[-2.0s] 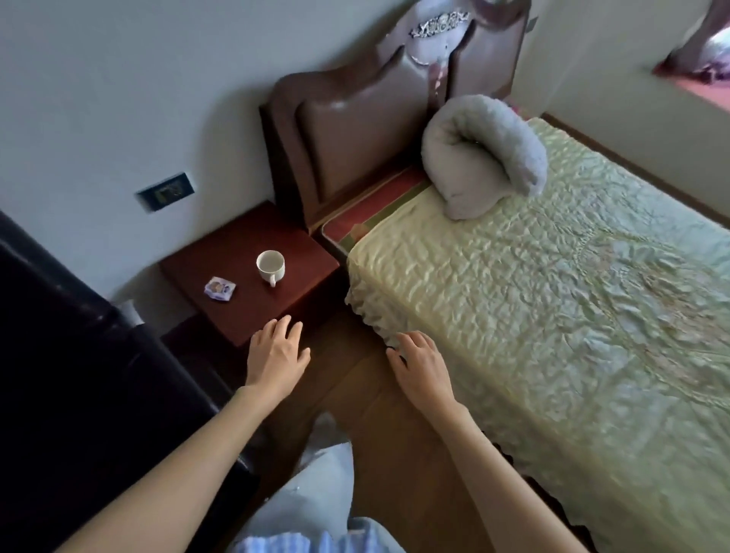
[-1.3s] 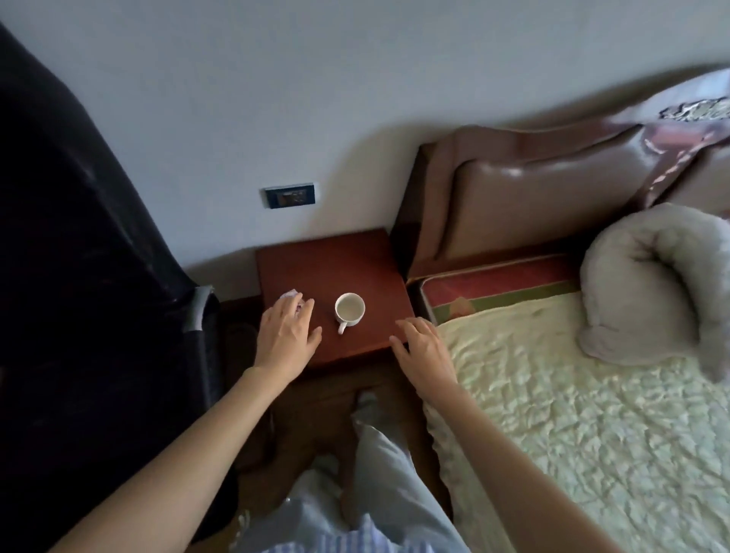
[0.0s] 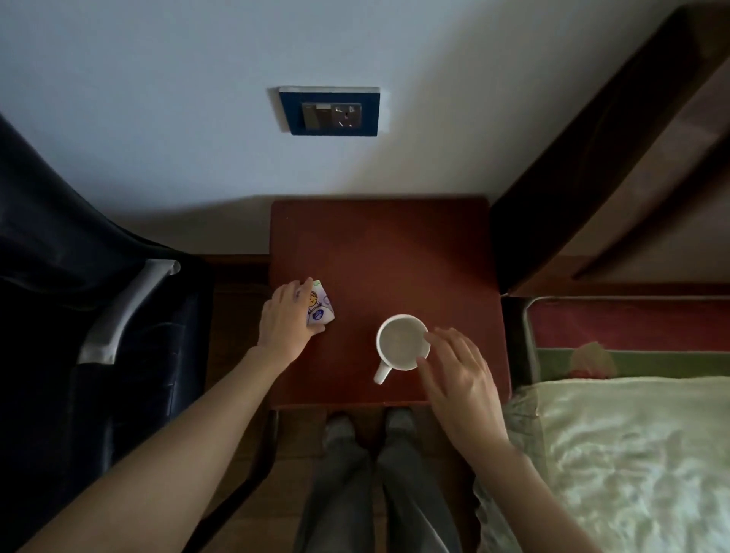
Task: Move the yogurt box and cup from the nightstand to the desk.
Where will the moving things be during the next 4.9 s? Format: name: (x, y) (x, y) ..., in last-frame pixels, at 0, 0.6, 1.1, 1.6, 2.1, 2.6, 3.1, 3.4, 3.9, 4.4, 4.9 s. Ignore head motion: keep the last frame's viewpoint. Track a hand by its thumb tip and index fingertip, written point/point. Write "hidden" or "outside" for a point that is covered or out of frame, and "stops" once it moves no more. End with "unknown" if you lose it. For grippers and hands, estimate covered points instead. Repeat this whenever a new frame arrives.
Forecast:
small purple and white yogurt box: (316, 304) (330, 326) (321, 364) (322, 368) (311, 374) (96, 456) hidden hidden hidden hidden hidden
white cup with handle: (403, 343) (403, 343) (403, 343) (413, 333) (426, 331) (437, 407) hidden hidden hidden hidden hidden
left hand: (324, 325)/(308, 277) (322, 322)/(330, 307) (316, 367)/(316, 344) (317, 371)/(317, 348) (307, 373)/(302, 352) (85, 445)/(60, 393) unknown
right hand: (424, 360)/(426, 341) (423, 389)/(425, 369) (367, 386)/(388, 375) (410, 373)/(413, 370) (434, 334)/(436, 342) (469, 416)/(485, 406) unknown

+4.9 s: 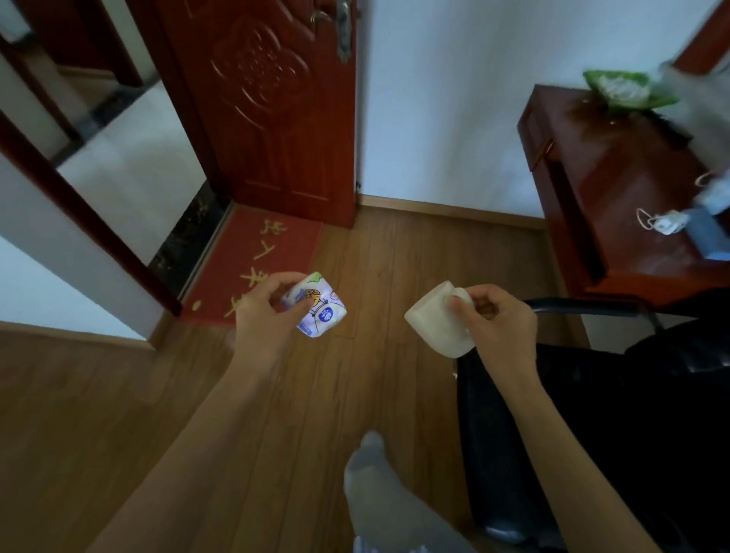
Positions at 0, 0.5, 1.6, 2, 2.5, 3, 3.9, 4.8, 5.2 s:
small purple and white yogurt box: (316, 306) (369, 180) (507, 103) (571, 111) (640, 139) (679, 196) (681, 259) (687, 246) (687, 246)
white cup with handle: (441, 319) (459, 194) (558, 134) (610, 143) (654, 160) (677, 189) (685, 229) (680, 189) (675, 169)
left hand: (312, 301)/(310, 279) (369, 173)/(369, 156) (510, 95)/(513, 91) (575, 103)/(581, 101) (644, 135)/(657, 132) (684, 192)/(700, 193) (695, 252)/(704, 258) (617, 184)/(632, 181) (604, 176)/(622, 173)
right hand: (453, 299)/(459, 296) (468, 173)/(476, 172) (571, 115)/(574, 117) (626, 126)/(629, 128) (665, 150)/(670, 151) (689, 184)/(692, 182) (691, 224)/(694, 226) (694, 181)/(698, 180) (692, 157)/(691, 161)

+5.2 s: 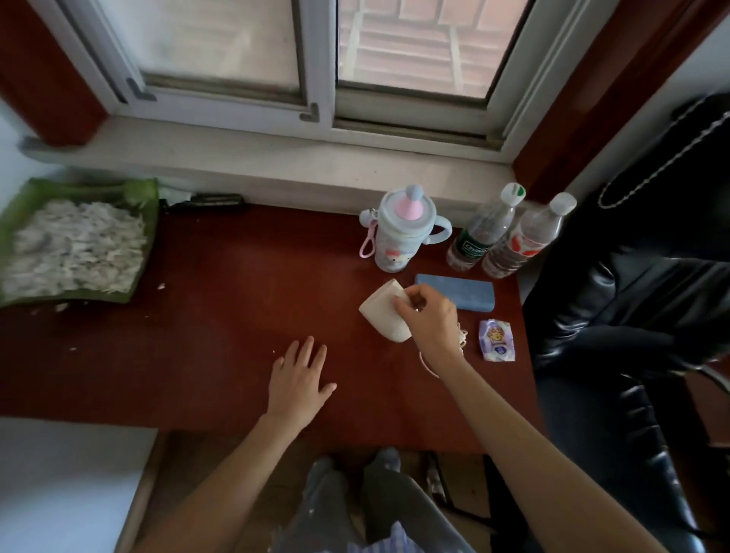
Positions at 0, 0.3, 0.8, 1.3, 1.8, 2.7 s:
white cup with handle: (388, 310) (339, 265) (328, 260) (343, 275) (341, 271) (335, 232)
right hand: (395, 298)/(400, 300) (347, 253)/(352, 258) (340, 262)/(342, 268) (352, 310)/(354, 304) (341, 303)/(347, 300) (329, 260)/(334, 259)

